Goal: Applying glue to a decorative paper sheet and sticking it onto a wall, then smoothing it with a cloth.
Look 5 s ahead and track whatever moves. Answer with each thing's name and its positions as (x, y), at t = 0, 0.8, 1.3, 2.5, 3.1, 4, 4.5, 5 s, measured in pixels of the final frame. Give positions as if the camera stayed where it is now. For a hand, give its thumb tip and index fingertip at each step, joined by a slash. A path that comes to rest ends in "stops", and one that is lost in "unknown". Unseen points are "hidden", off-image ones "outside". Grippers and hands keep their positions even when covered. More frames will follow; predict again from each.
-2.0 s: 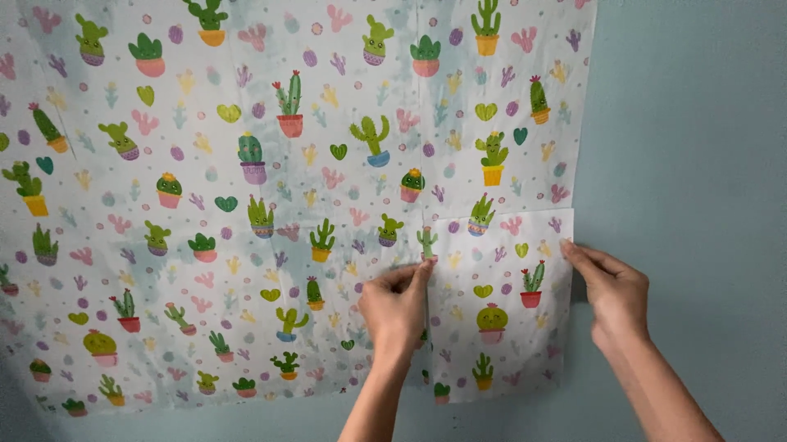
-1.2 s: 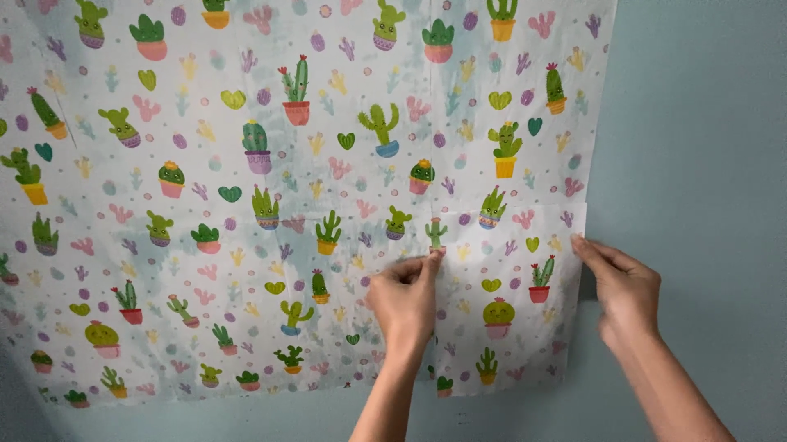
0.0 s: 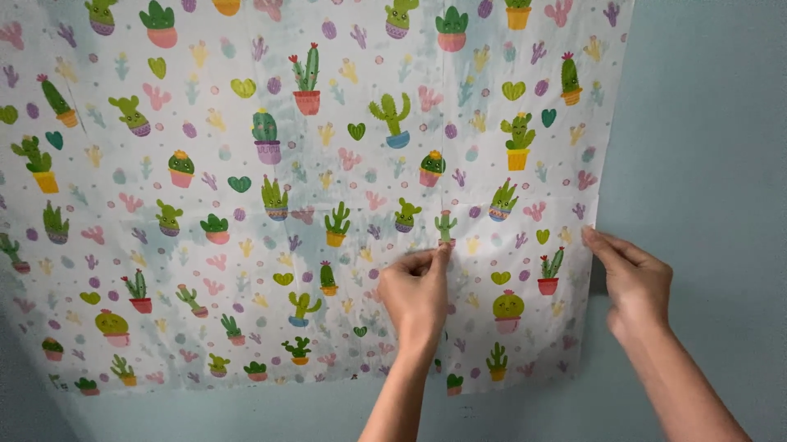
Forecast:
left hand: (447, 244)/(450, 259) (444, 245)/(451, 270) (444, 245)/(451, 264) (446, 244)/(447, 262) (452, 251)/(433, 266) (451, 246)/(436, 259) (464, 223)/(432, 235) (455, 208)/(440, 232)

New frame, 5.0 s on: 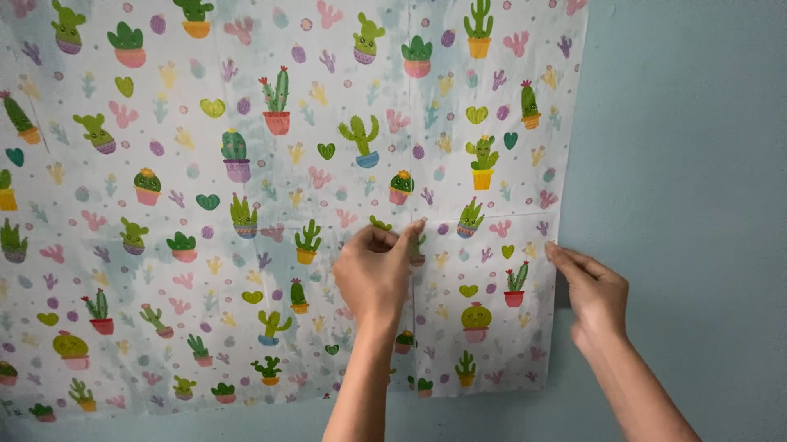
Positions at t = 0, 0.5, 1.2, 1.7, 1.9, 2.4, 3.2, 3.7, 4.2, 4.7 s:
left hand: (421, 227)/(407, 250) (429, 224)/(408, 246) (426, 224)/(407, 245) (431, 224)/(413, 245) (452, 228)/(443, 256) (458, 227)/(448, 256) (426, 224)/(428, 266) (423, 223)/(430, 265) (423, 223)/(430, 264) (448, 221)/(456, 262)

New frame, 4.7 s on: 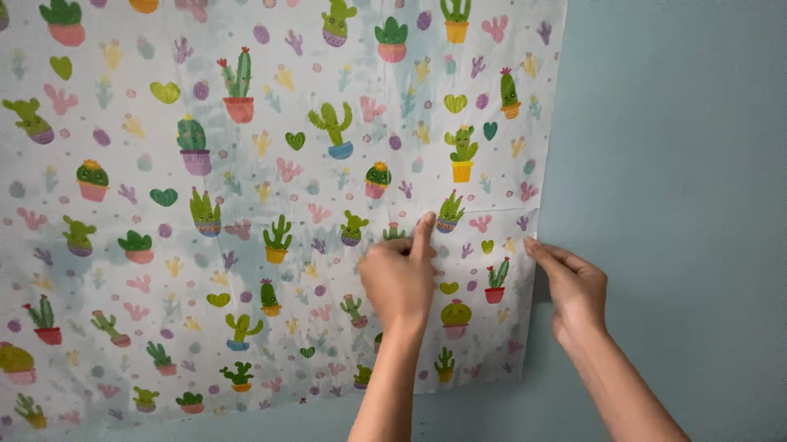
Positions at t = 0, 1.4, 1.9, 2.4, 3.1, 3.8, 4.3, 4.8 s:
left hand: (426, 217)/(434, 259) (394, 220)/(403, 265) (390, 220)/(403, 267) (390, 220)/(405, 269) (392, 218)/(404, 263) (402, 242)/(417, 278) (402, 241)/(420, 276) (399, 239)/(423, 278)
right hand: (524, 237)/(530, 247) (437, 266)/(477, 213) (437, 266)/(479, 214) (435, 265)/(480, 216) (399, 288)/(425, 221) (426, 282)/(485, 211) (429, 281)/(478, 214) (449, 279)/(501, 212)

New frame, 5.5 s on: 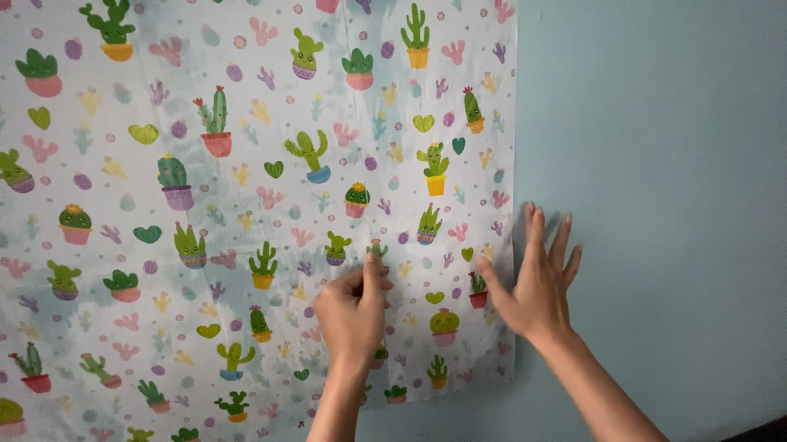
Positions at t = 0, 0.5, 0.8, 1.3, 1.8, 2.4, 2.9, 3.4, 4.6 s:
left hand: (368, 256)/(392, 289) (367, 259)/(389, 292) (368, 258)/(390, 298) (370, 261)/(389, 297) (371, 260)/(389, 298) (370, 261)/(389, 297) (369, 261)/(387, 301) (356, 259)/(384, 291) (347, 266)/(377, 296)
right hand: (479, 265)/(535, 211) (505, 248)/(522, 220) (513, 226)/(527, 213) (504, 225)/(522, 209) (504, 223)/(505, 220) (500, 222)/(517, 211) (528, 195)/(556, 220) (501, 216)/(529, 209) (384, 296)/(404, 231)

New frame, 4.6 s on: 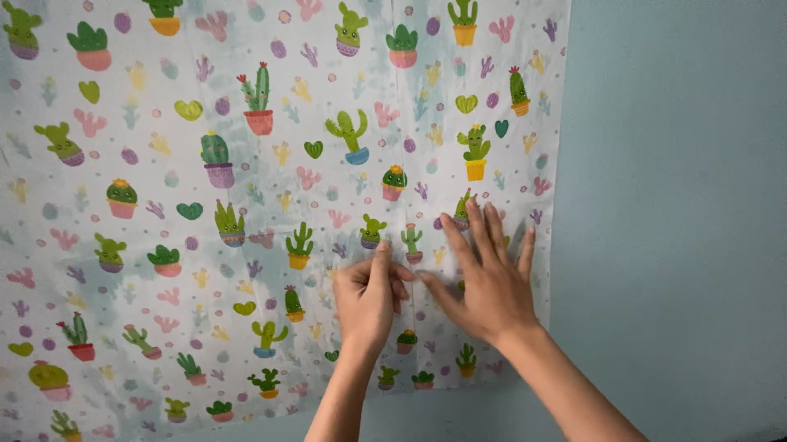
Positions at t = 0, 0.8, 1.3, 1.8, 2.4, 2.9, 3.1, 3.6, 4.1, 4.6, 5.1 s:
left hand: (386, 248)/(415, 279) (394, 252)/(424, 290) (430, 337)/(432, 401) (431, 396)/(430, 400) (438, 397)/(432, 404) (445, 396)/(434, 399) (442, 394)/(435, 399) (429, 389)/(431, 395) (426, 388)/(428, 392) (424, 386)/(425, 394) (422, 382)/(427, 392)
right hand: (421, 280)/(443, 215) (411, 278)/(424, 215) (423, 282)/(440, 221) (427, 274)/(425, 230) (435, 288)/(435, 239) (438, 295)/(441, 243) (441, 293)/(453, 235) (430, 267)/(430, 217) (449, 258)/(442, 215) (443, 261)/(441, 213) (433, 271)/(440, 215)

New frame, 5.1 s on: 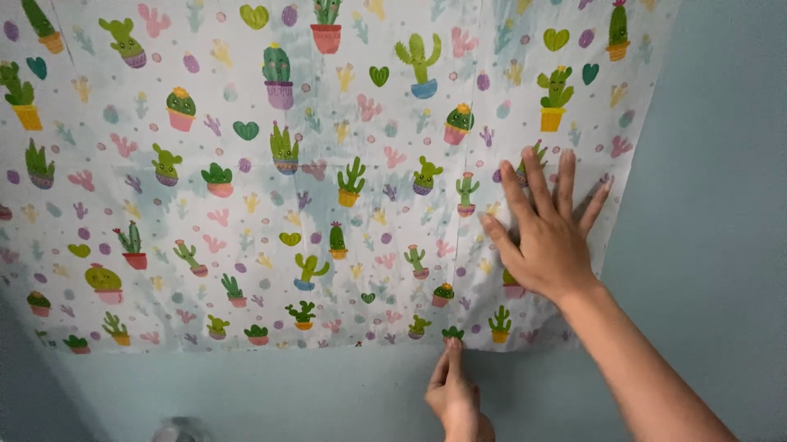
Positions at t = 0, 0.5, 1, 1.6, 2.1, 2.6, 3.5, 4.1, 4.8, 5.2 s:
left hand: (453, 335)/(455, 346) (455, 337)/(463, 345) (455, 335)/(460, 347) (452, 335)/(459, 351) (495, 397)/(487, 413) (452, 228)/(416, 218) (472, 219)/(424, 212) (466, 216)/(424, 215) (447, 229)/(423, 228) (453, 273)/(431, 266)
right hand: (487, 223)/(505, 165) (484, 225)/(506, 163) (482, 227)/(506, 163) (482, 227)/(505, 164) (505, 224)/(547, 172) (499, 253)/(518, 197) (473, 301)/(475, 246) (455, 326)/(453, 269) (462, 344)/(455, 291) (452, 351)/(448, 314)

